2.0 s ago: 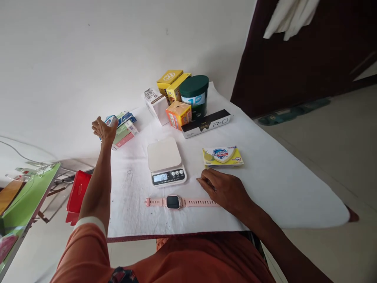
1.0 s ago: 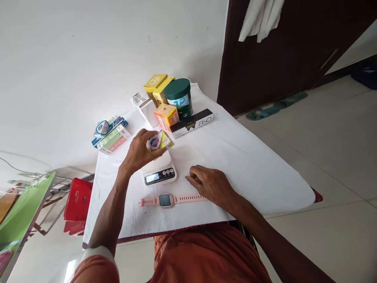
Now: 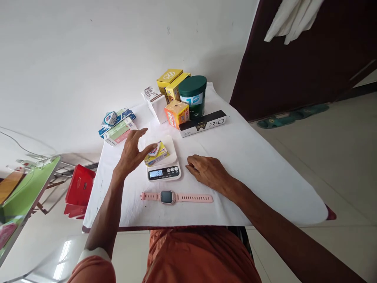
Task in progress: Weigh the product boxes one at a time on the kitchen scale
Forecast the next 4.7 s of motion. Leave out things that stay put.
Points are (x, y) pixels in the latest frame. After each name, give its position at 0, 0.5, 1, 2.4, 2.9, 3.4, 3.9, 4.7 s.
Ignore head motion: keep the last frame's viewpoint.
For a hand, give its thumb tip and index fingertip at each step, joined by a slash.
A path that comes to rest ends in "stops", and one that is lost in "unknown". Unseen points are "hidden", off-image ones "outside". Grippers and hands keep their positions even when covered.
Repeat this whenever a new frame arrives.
yellow soap box: (156, 153) (136, 125) (117, 115) (118, 118) stops
long black and white R&O box: (203, 123) (203, 123) (203, 123) (169, 138) (159, 150) (160, 150) (126, 138) (124, 138)
left hand: (156, 146)/(150, 131) (141, 129)/(134, 120) (126, 115)/(120, 113) (164, 145)/(166, 135) (155, 154)/(153, 140) (155, 157)/(154, 146) (125, 144)/(124, 138) (178, 121)/(165, 108)

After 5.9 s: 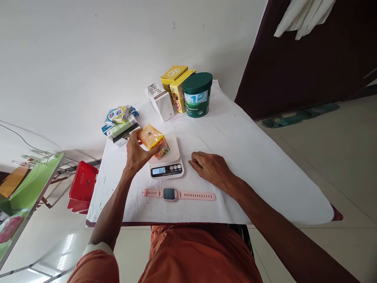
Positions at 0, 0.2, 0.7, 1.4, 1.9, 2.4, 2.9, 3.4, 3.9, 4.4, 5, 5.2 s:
small orange box: (154, 141) (153, 142) (154, 142) (123, 146) (110, 149) stops
green lidded tub: (197, 94) (197, 94) (197, 94) (197, 94) (197, 94) (197, 94) (195, 101) (166, 124) (160, 137) (162, 137) (156, 140) (154, 137)
left hand: (161, 145)/(145, 131) (161, 146)/(145, 131) (137, 144)/(115, 124) (130, 148)/(111, 144) (118, 148)/(100, 148) (122, 149)/(93, 146) (137, 156)/(141, 152) (140, 158)/(144, 154) (142, 158)/(144, 154) (143, 159)/(146, 155) (146, 161)/(151, 159) (146, 162)/(151, 160)
right hand: (191, 160)/(195, 165) (191, 161)/(195, 166) (191, 161)/(195, 166) (191, 161)/(197, 167) (191, 160)/(197, 167) (188, 127)/(203, 107) (183, 105)/(204, 86) (153, 129)/(164, 106) (148, 148)/(158, 121) (181, 139)/(184, 137) (143, 147)/(151, 114) (139, 142)/(146, 116)

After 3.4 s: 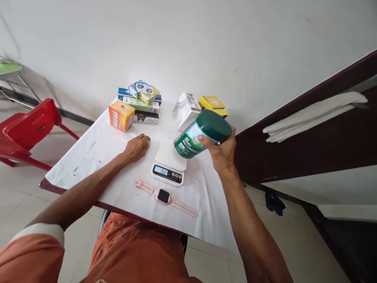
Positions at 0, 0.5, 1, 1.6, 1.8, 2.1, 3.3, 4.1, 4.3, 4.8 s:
green lidded tub: (201, 134) (187, 140) (186, 141) (186, 142) (183, 138) (163, 111) (145, 116) stops
white Super Meal box: (186, 111) (186, 111) (186, 111) (186, 111) (186, 111) (186, 111) (186, 112) (188, 141) stops
left hand: (146, 143)/(149, 141) (147, 144)/(149, 142) (149, 146)/(152, 144) (151, 150)/(154, 150) (150, 151)/(154, 151) (150, 150)/(149, 153) (148, 148)/(148, 146) stops
right hand: (201, 134)/(217, 121) (187, 147)/(202, 128) (209, 156)/(205, 154) (182, 143)/(208, 120) (178, 135)/(199, 117) (160, 110)/(181, 88) (184, 110)/(199, 108) (195, 145)/(208, 138) (205, 149)/(214, 138) (205, 159)/(204, 162)

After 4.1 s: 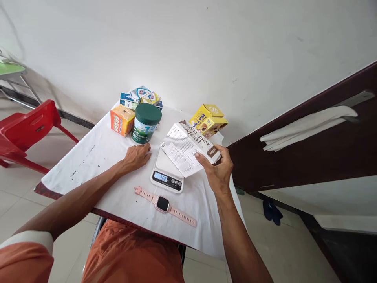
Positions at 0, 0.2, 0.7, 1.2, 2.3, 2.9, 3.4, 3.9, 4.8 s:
white Super Meal box: (188, 148) (188, 148) (187, 149) (190, 149) (109, 124) (115, 128) stops
slim yellow snack box: (211, 127) (211, 127) (211, 127) (211, 127) (211, 127) (211, 127) (209, 127) (202, 133) (185, 148)
right hand: (195, 153)/(209, 146) (206, 157)/(214, 146) (205, 166)/(203, 169) (206, 158)/(216, 145) (108, 132)/(123, 114) (142, 134)/(150, 117) (200, 124)/(228, 122) unknown

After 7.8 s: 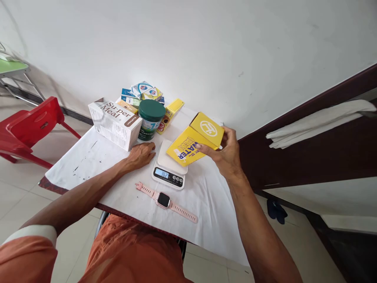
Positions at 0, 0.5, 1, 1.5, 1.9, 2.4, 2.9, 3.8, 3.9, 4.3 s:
slim yellow snack box: (170, 115) (170, 115) (170, 115) (170, 115) (170, 115) (170, 115) (170, 115) (174, 116) (179, 115) (200, 128)
large yellow WATER box: (195, 140) (191, 140) (191, 140) (191, 140) (171, 140) (107, 149) (113, 144) stops
left hand: (152, 153)/(154, 151) (152, 153)/(154, 151) (154, 149)/(154, 148) (209, 154)/(188, 120) (181, 163)/(152, 119) (121, 161)/(82, 134) (132, 164)/(87, 133) (159, 146)/(158, 140) stops
right hand: (196, 146)/(215, 130) (219, 144)/(216, 136) (206, 157)/(198, 160) (204, 158)/(197, 161) (201, 158)/(196, 161) (199, 158)/(196, 160) (201, 157)/(197, 160) (184, 113)/(180, 105) (187, 113)/(187, 104) (209, 128)/(217, 119)

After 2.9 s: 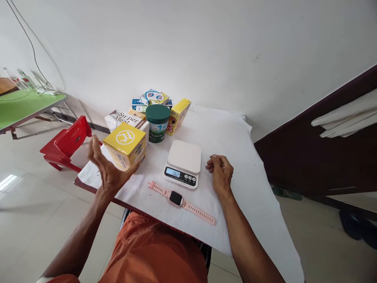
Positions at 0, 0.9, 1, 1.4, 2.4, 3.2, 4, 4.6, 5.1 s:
slim yellow snack box: (178, 116) (183, 116) (187, 115) (206, 124) (196, 141) (198, 137) (208, 122) (220, 105) (220, 105)
left hand: (141, 162)/(101, 138) (167, 146)/(168, 141) (168, 146)/(168, 141) (168, 146)/(168, 141) (167, 147)/(167, 141) (168, 146)/(167, 141) (171, 147)/(169, 141) stops
right hand: (213, 154)/(210, 158) (191, 112)/(187, 104) (194, 111)/(193, 102) (211, 122)/(221, 112) (231, 157)/(220, 161) (199, 148)/(204, 140) unknown

